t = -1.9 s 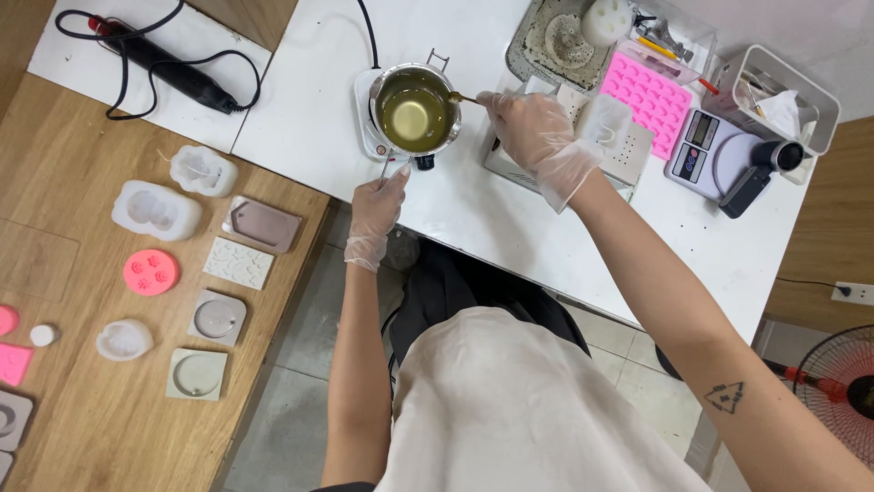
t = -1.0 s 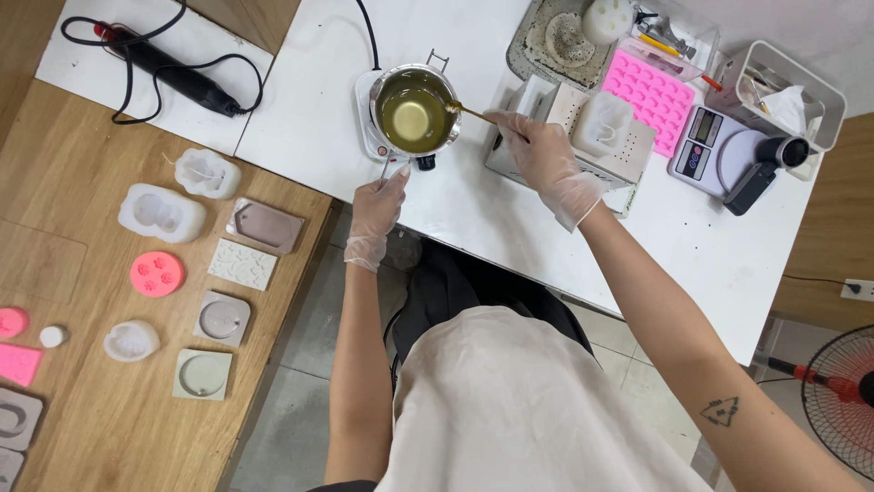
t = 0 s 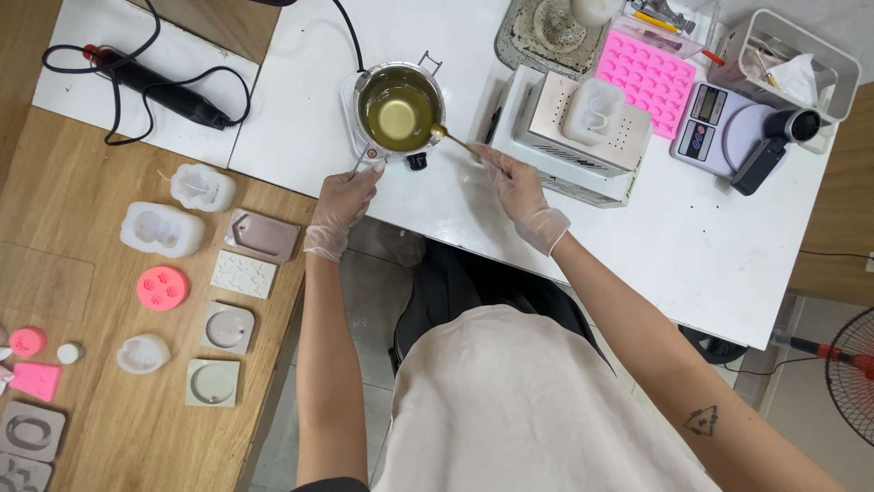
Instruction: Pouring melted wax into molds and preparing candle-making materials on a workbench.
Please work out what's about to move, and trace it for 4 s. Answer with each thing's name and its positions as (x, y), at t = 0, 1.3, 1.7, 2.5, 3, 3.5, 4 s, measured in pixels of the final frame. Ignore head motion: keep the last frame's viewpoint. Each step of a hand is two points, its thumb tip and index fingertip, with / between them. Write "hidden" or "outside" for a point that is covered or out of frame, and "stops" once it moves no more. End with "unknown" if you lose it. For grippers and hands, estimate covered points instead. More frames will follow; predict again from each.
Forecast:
long gold spoon: (463, 145) (425, 106) (417, 108) (405, 98) (408, 96) (400, 101) (410, 91)
right hand: (487, 167)/(472, 148) (447, 101)/(442, 93) (429, 85)/(420, 88) (422, 83)/(417, 93) (422, 77)/(417, 90) (415, 78)/(409, 94) (418, 64)/(412, 79)

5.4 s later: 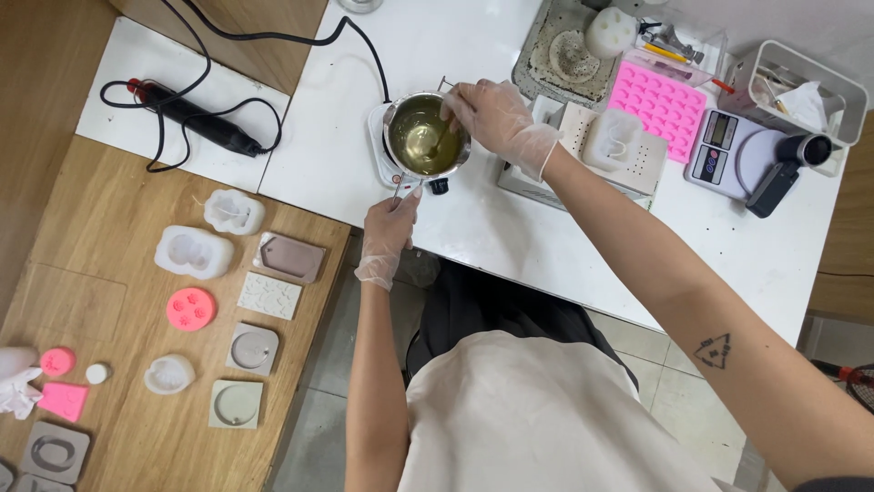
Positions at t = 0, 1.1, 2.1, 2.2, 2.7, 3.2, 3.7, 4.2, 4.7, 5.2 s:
steel melting pot: (426, 135) (549, 107) (609, 94) stops
long gold spoon: (444, 131) (641, 99) (685, 98) (684, 99) (693, 97) (689, 100) (692, 104) stops
left hand: (416, 190)/(413, 223) (512, 183)/(488, 219) (571, 161)/(540, 189) (571, 161)/(541, 188) (571, 163)/(541, 189) (572, 159)/(543, 182) stops
right hand: (446, 98)/(454, 119) (694, 88)/(660, 94) (727, 88)/(694, 92) (726, 90)/(696, 93) (747, 92)/(709, 95) (735, 96)/(704, 99) (735, 101)/(701, 102) (733, 100)/(699, 104) (729, 103)/(697, 106) (727, 104)/(696, 106)

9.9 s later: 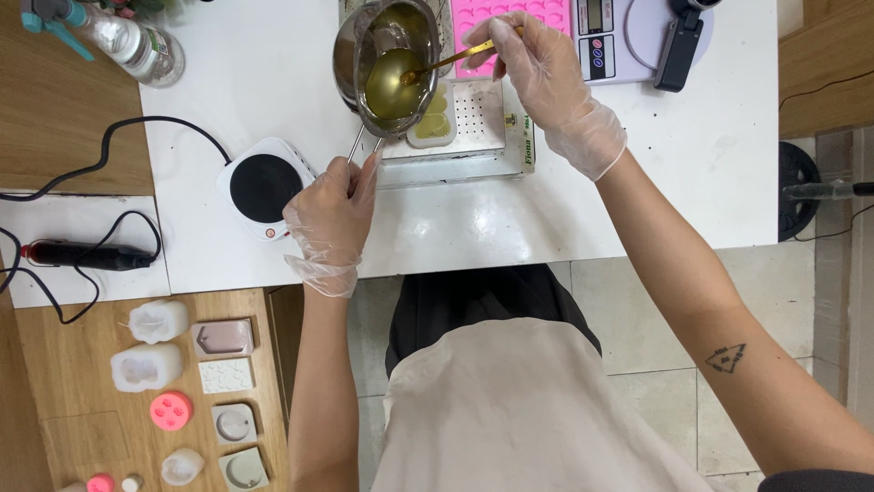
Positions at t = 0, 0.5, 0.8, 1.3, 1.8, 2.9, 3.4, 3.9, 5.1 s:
steel melting pot: (388, 67) (388, 66) (388, 65) (386, 65) (385, 58) (380, 58) (381, 55) (380, 55) (365, 65)
long gold spoon: (462, 55) (462, 54) (462, 54) (463, 53) (486, 46) (487, 97) (486, 100) (489, 92) (516, 79)
left hand: (374, 156)/(353, 193) (373, 155)/(350, 193) (374, 156)/(353, 190) (371, 152)/(351, 191) (373, 152)/(351, 192) (373, 152)/(351, 197) (369, 149)/(352, 189) (370, 147)/(349, 191) (356, 141)/(346, 188)
right hand: (491, 31)/(472, 42) (492, 32)/(471, 42) (491, 30)/(472, 41) (495, 30)/(473, 42) (537, 21)/(506, 37) (538, 74)/(513, 87) (541, 75)/(511, 89) (540, 71)/(518, 82) (578, 62)/(545, 73)

